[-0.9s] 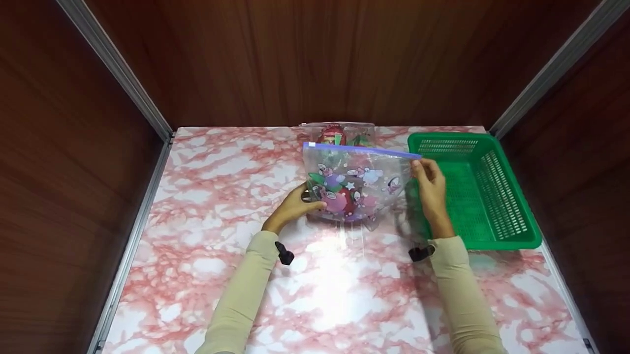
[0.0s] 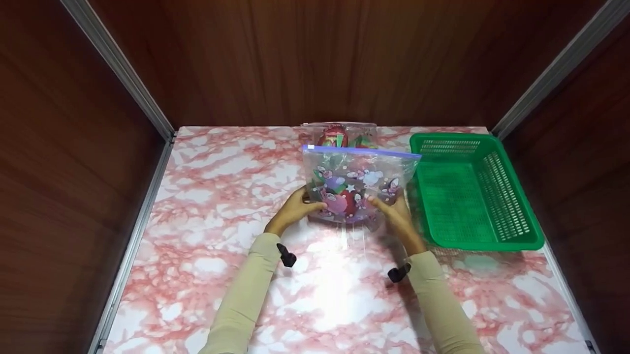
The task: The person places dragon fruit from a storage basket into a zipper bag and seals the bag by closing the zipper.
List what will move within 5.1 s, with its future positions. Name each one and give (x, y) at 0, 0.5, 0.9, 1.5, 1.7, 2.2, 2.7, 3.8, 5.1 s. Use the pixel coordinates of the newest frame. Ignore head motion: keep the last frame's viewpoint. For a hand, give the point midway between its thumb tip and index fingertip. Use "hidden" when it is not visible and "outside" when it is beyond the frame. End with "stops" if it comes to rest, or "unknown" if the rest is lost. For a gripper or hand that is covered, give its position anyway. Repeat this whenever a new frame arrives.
patterned clear bag with purple zipper: (356, 184) (353, 185) (351, 185) (351, 182) (350, 182) (346, 175) (333, 164) (292, 151) (274, 153)
left hand: (330, 192) (327, 196) (329, 198) (328, 194) (328, 193) (324, 189) (313, 180) (278, 170) (251, 160)
right hand: (383, 186) (374, 194) (372, 195) (370, 196) (369, 197) (367, 190) (360, 181) (325, 164) (306, 163)

